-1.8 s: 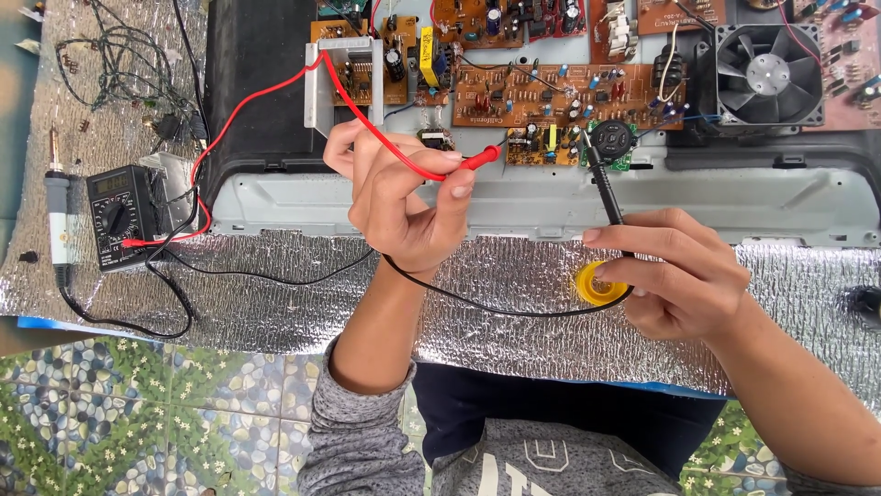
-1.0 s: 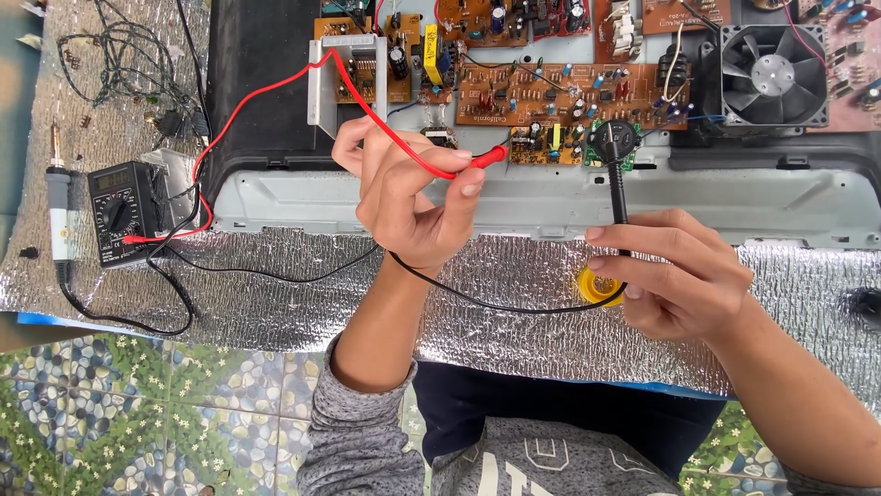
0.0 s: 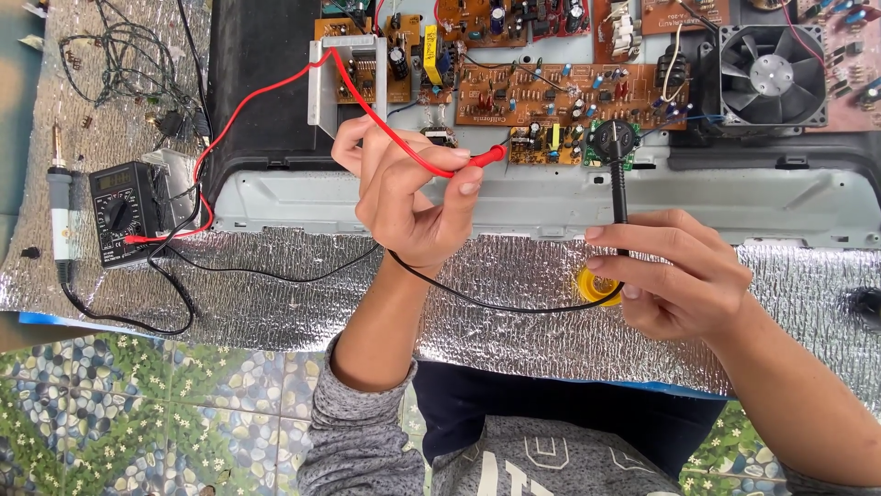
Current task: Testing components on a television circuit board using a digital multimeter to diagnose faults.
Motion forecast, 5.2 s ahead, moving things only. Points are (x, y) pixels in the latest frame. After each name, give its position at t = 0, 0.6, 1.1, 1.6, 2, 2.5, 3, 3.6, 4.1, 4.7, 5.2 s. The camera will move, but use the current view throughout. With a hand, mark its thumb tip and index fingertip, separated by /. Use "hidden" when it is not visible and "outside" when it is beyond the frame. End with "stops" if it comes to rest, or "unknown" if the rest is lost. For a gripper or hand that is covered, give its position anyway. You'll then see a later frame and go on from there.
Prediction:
black multimeter probe: (618, 196) (619, 196) (618, 195) (617, 195) (615, 195) (621, 194) (620, 195) (632, 192) stops
right hand: (632, 274)/(597, 266) (633, 273)/(596, 266) (634, 272)/(595, 266) (632, 272)/(595, 266) (634, 268)/(594, 265) (640, 268)/(597, 268) (645, 261)/(599, 262) (636, 275)/(607, 261) stops

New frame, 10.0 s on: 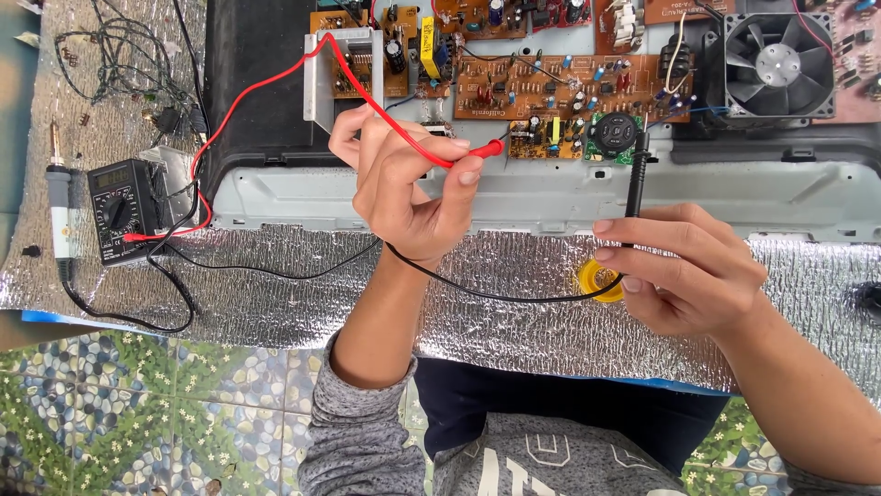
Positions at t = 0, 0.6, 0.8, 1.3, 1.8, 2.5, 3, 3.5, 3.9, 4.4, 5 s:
right hand: (637, 267)/(604, 257) (640, 269)/(613, 256) (644, 273)/(645, 243) (644, 272)/(646, 240) (647, 271)/(635, 242) (644, 268)/(613, 252) stops

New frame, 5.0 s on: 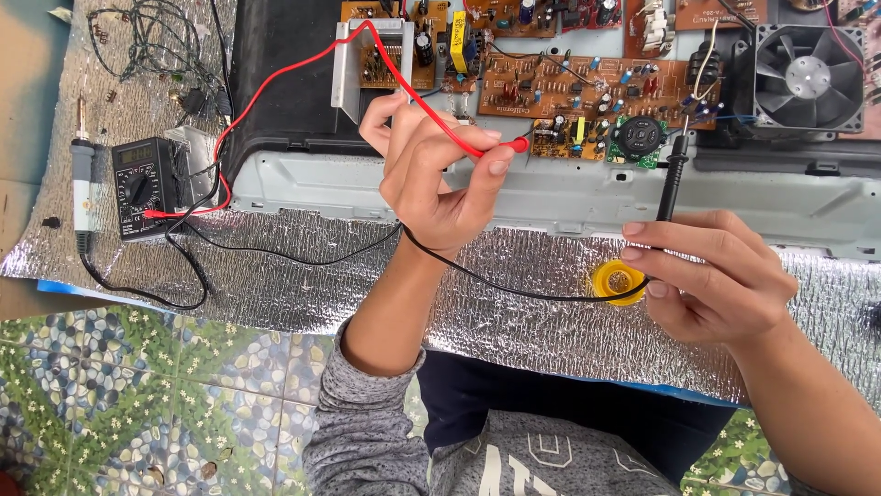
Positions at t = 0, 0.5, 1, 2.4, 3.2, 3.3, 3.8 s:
red multimeter probe: (508, 147) (507, 146) (505, 146) (504, 153) (509, 121) (517, 109) (516, 72)
black multimeter probe: (669, 192) (669, 190) (671, 191) (688, 190) (681, 184) (661, 189) (695, 170)
left hand: (503, 147)/(490, 150) (502, 146)/(488, 149) (499, 147)/(484, 154) (499, 152)/(490, 154) (482, 138)/(479, 135) (489, 135)/(476, 137) (489, 120)/(482, 115)
right hand: (660, 276)/(631, 255) (675, 280)/(635, 260) (656, 289)/(631, 261) (652, 258)/(638, 263) (631, 263)/(631, 256) (627, 255)/(620, 255) (651, 234)/(657, 249)

